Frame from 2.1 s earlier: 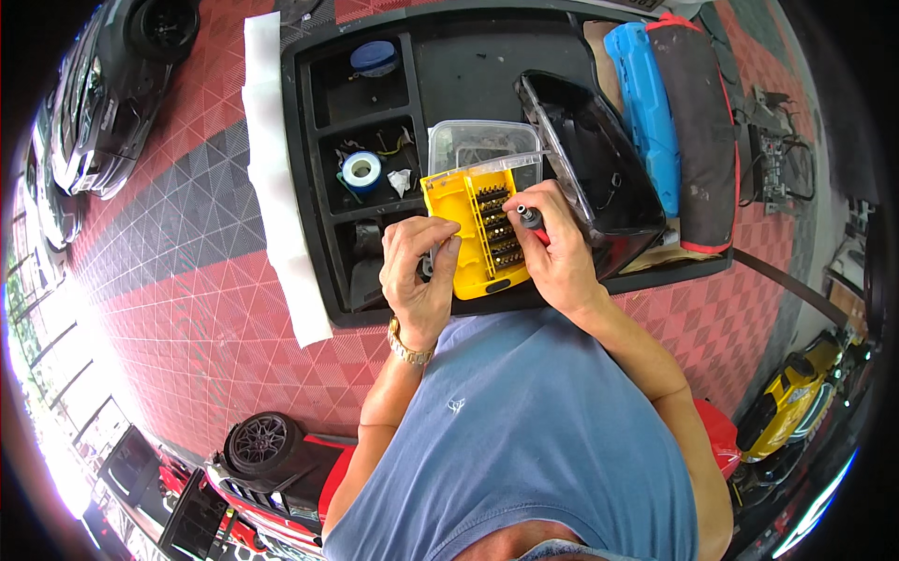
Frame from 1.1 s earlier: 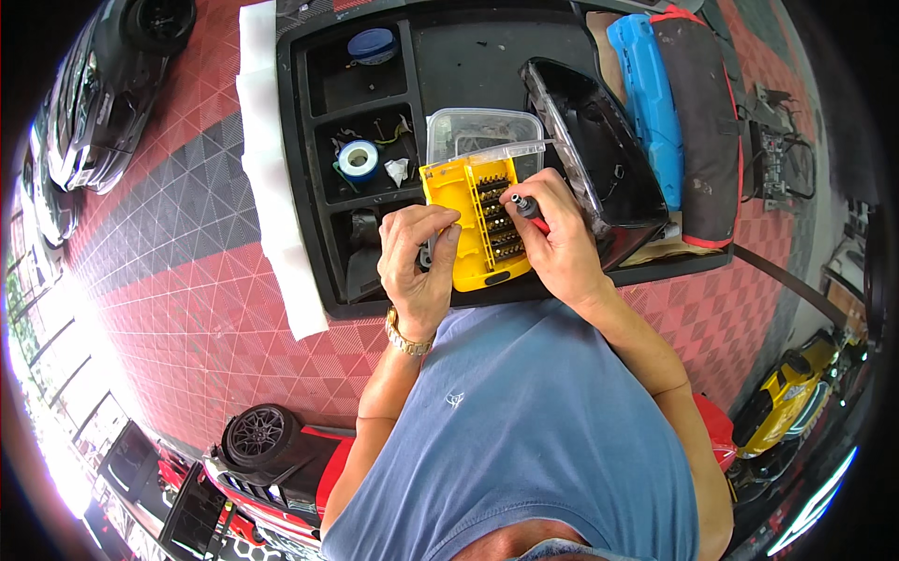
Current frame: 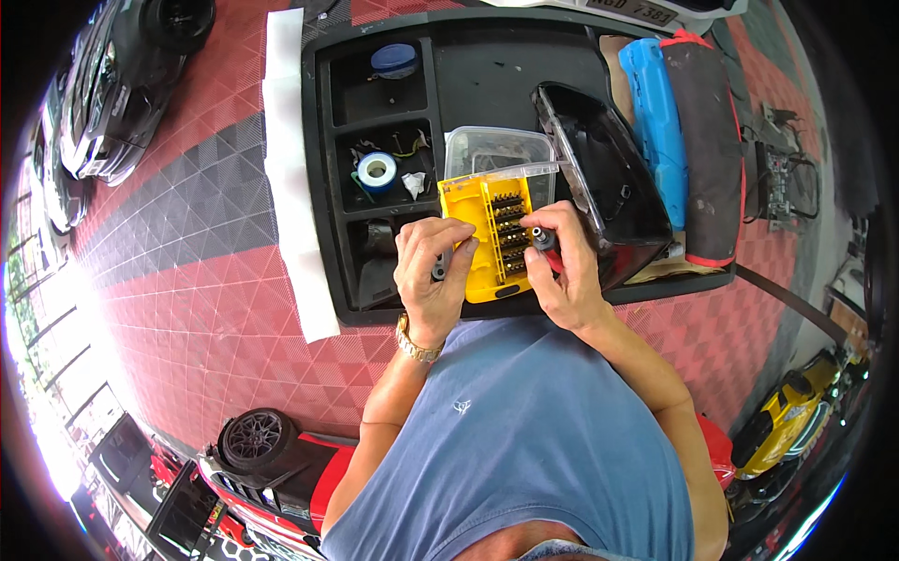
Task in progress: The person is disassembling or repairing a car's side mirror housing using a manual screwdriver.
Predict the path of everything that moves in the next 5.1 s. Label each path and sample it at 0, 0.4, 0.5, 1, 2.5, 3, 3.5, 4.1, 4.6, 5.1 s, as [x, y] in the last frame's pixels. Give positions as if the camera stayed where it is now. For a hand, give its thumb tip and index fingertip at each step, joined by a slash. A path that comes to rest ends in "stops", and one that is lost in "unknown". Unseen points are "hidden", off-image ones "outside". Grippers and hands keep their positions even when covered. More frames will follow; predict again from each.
red and black screwdriver: [546, 245] [543, 259] [542, 280] [539, 268] [547, 266] [552, 291] [591, 287] [627, 253] [622, 256] [582, 256]
small metal screwdriver bit: hidden hidden hidden [505, 256] [501, 285] [504, 307] [537, 300] [571, 263] [560, 266] [537, 248]
left hand: [470, 242]/[466, 231] [473, 243]/[467, 233] [475, 247]/[469, 240] [489, 254]/[488, 246] [352, 224]/[352, 231] [488, 71]/[497, 54] [460, 42]/[459, 36] [465, 22]/[458, 12] [426, 80]/[425, 71] [504, 254]/[500, 246]
right hand: [531, 250]/[531, 220] [526, 261]/[527, 237] [522, 277]/[521, 253] [514, 276]/[518, 246] [513, 289]/[511, 285] [516, 311]/[517, 300] [546, 304]/[549, 289] [576, 267]/[582, 258] [567, 270]/[571, 260] [551, 257]/[553, 241]

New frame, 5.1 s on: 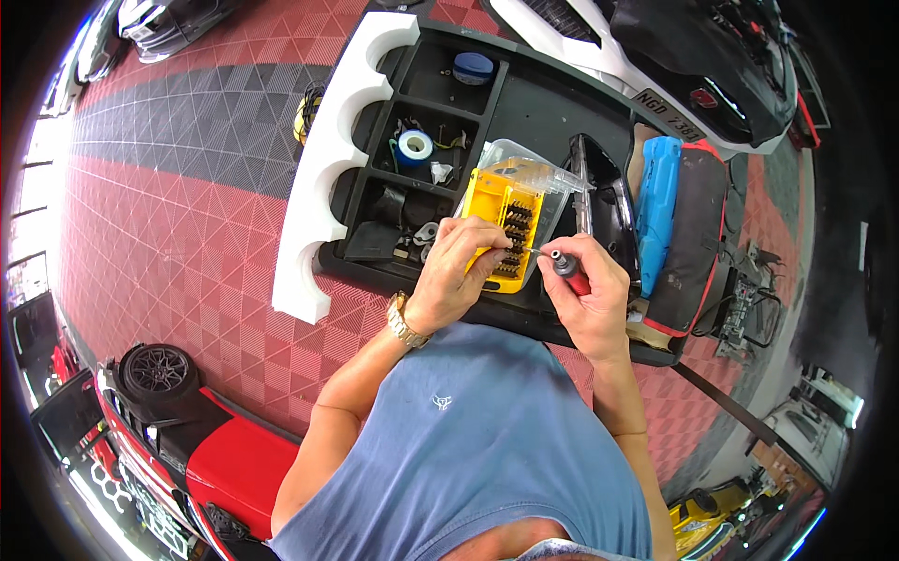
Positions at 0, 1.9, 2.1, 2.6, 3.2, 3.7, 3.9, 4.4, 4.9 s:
red and black screwdriver: [570, 271] [551, 253] [547, 263] [567, 263] [677, 309] [671, 292] [663, 300] [636, 338] [623, 317]
small metal screwdriver bit: [535, 252] [519, 243] [518, 245] [531, 248] [646, 285] [639, 268] [632, 280] [609, 339] [599, 314]
left hand: [498, 254]/[502, 243] [499, 242]/[504, 234] [501, 245]/[505, 236] [503, 244]/[508, 235] [528, 91]/[528, 87] [537, 58]/[546, 47] [583, 239]/[617, 218] [594, 340]/[611, 329] [588, 309]/[588, 309]
right hand: [543, 264]/[551, 250] [526, 252]/[539, 242] [524, 252]/[535, 246] [538, 253]/[552, 256] [651, 293]/[654, 293] [648, 277]/[645, 269] [635, 288]/[633, 281] [617, 345]/[614, 331] [626, 326]/[632, 299]

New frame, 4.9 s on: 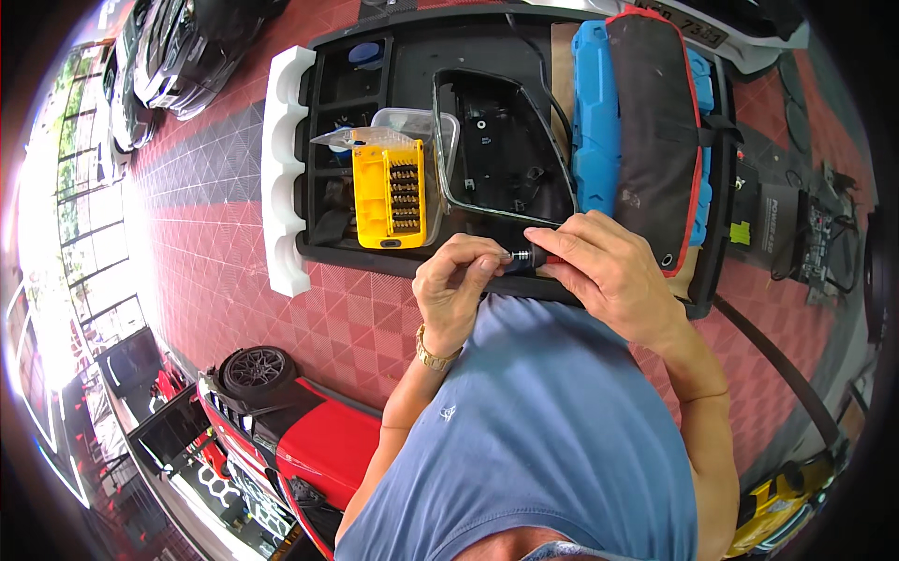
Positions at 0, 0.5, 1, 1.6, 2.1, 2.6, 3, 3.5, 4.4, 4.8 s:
red and black screwdriver: [537, 258] [545, 277] [602, 216] [588, 207] [622, 191] [596, 253] [575, 255] stops
black side mirror housing: [501, 154] [501, 154] [501, 154] [506, 163] [531, 168] [527, 209] [532, 220] stops
small metal screwdriver bit: [504, 258] [509, 277] [544, 218] [537, 188] [567, 179] [542, 248] [537, 255] [536, 255] [548, 252] [545, 253]
left hand: [496, 254]/[494, 253] [510, 280]/[501, 270] [464, 262]/[461, 240] [486, 254]/[475, 214] [513, 252]/[493, 216] [505, 276]/[482, 223] [506, 286]/[481, 235] [507, 284]/[482, 234] [508, 284]/[499, 246] [514, 282]/[500, 245]
right hand: [552, 269]/[539, 233] [550, 291]/[531, 251] [595, 231]/[594, 208] [579, 215]/[583, 197] [616, 198]/[615, 175] [585, 259]/[581, 240] [583, 266]/[575, 249] [574, 269]/[569, 246] [592, 268]/[590, 255] [592, 266]/[590, 254]

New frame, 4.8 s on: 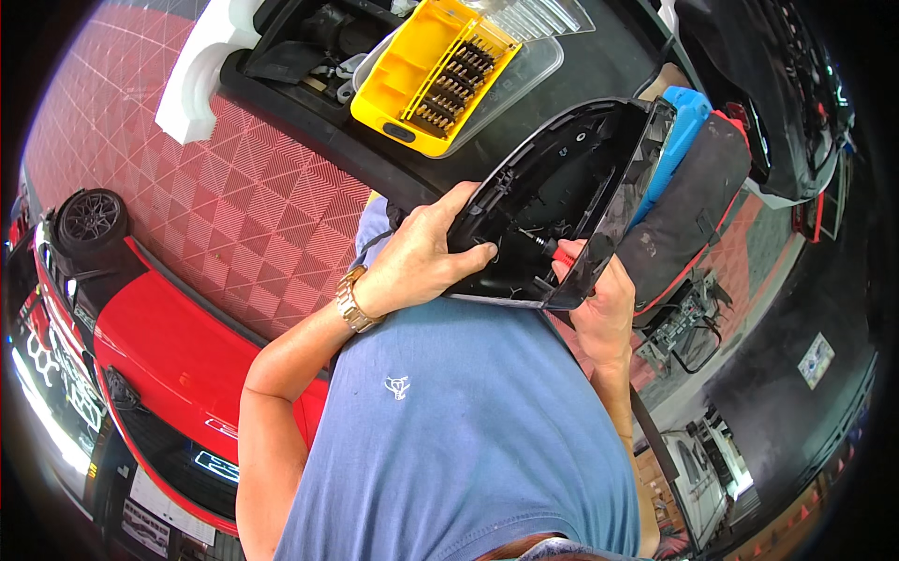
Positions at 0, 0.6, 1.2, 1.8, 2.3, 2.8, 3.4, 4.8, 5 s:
red and black screwdriver: [560, 254] [556, 253] [553, 249] [564, 261] [569, 248] [664, 259] [654, 263] [638, 259] [639, 253]
black side mirror housing: [559, 206] [556, 207] [556, 204] [568, 216] [571, 197] [585, 143] [584, 137] [557, 131] [550, 133]
small metal screwdriver bit: [527, 233] [525, 234] [522, 233] [522, 233] [534, 225] [635, 214] [628, 221] [612, 218] [610, 213]
left hand: [497, 251]/[495, 202] [490, 252]/[493, 202] [491, 253]/[488, 205] [492, 257]/[493, 200] [499, 244]/[495, 190] [510, 206]/[510, 148] [503, 199]/[503, 146] [481, 177]/[480, 139] [490, 171]/[477, 138]
right hand: [567, 271]/[576, 262] [562, 267]/[563, 245] [557, 265]/[562, 244] [551, 257]/[558, 252] [567, 257]/[574, 232] [652, 255]/[655, 232] [644, 261]/[650, 239] [627, 256]/[633, 234] [630, 254]/[632, 232]

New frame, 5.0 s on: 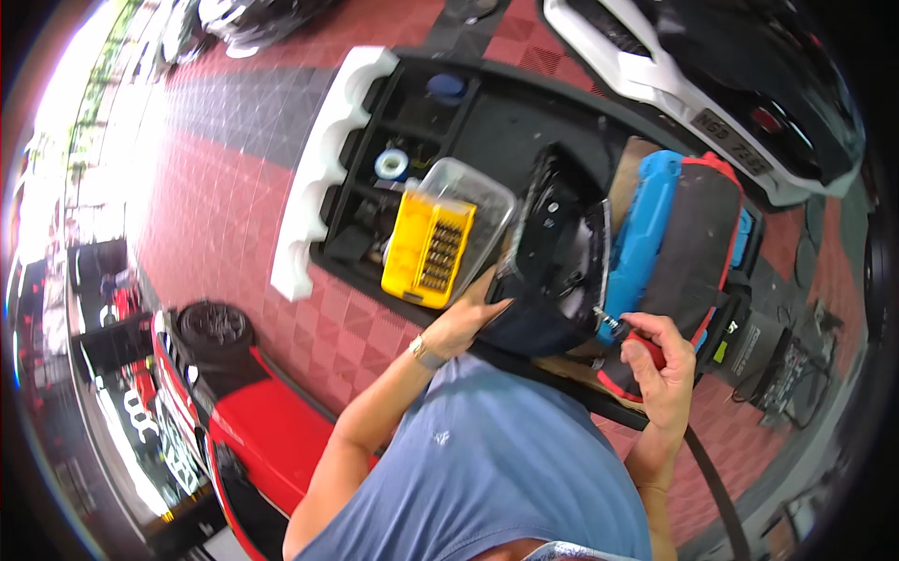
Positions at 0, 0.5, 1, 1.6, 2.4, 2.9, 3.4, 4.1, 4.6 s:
red and black screwdriver: [635, 341] [607, 346] [578, 368] [529, 385] [520, 371] [491, 379] [490, 363] [482, 345] [493, 354]
small metal screwdriver bit: [598, 313] [568, 320] [539, 346] [488, 369] [475, 363] [463, 368] [427, 256] [460, 244] hidden
left hand: [513, 300]/[510, 271] [491, 297]/[503, 271] [482, 355]/[481, 323] [484, 372]/[488, 359] [478, 370]/[473, 351] [454, 371]/[451, 355] [416, 253]/[422, 248] [447, 237]/[448, 231] [456, 241]/[452, 236]
right hand: [623, 345]/[627, 323] [593, 348]/[595, 325] [567, 373]/[568, 349] [515, 393]/[516, 363] [508, 387]/[508, 354] [497, 384]/[485, 367] [492, 368]/[486, 348] [483, 353]/[480, 331] [493, 363]/[494, 340]

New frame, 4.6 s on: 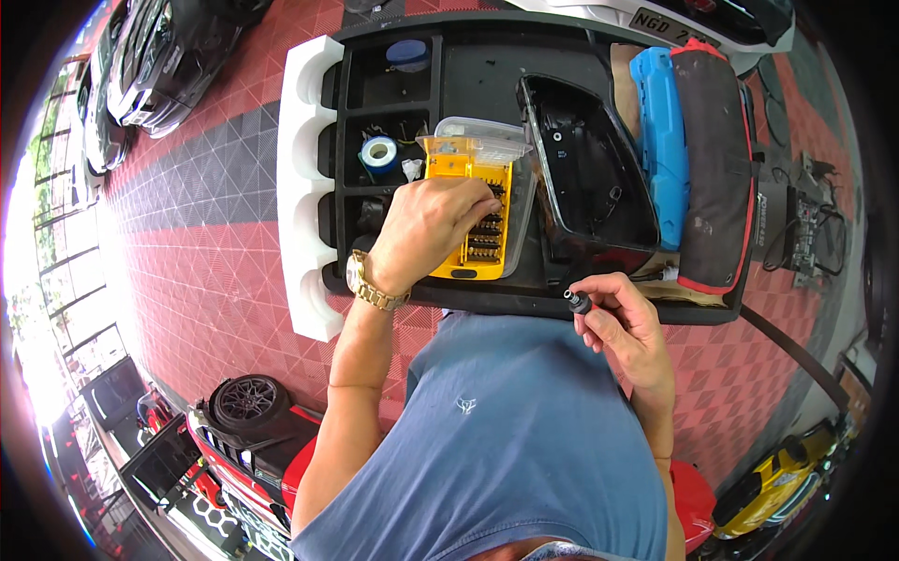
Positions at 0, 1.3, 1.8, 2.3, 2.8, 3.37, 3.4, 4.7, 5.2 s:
red and black screwdriver: [582, 304] [565, 299] [555, 310] [554, 310] [558, 275] [546, 268] [546, 270] [629, 259] [625, 261]
small metal screwdriver bit: hidden hidden hidden [478, 218] [481, 221] [496, 238] [497, 240] [610, 204] [605, 217]
left hand: [489, 203]/[480, 200] [444, 228]/[444, 201] [457, 230]/[453, 207] [466, 228]/[464, 214] [460, 218]/[461, 210] [475, 231]/[478, 224] [477, 233]/[478, 225] [473, 61]/[480, 46] [474, 48]/[481, 44]
right hand: [586, 314]/[575, 289] [570, 309]/[560, 284] [550, 317]/[544, 290] [548, 320]/[542, 292] [551, 291]/[540, 249] [528, 276]/[519, 236] [529, 276]/[521, 238] [638, 224]/[609, 202] [625, 236]/[603, 213]

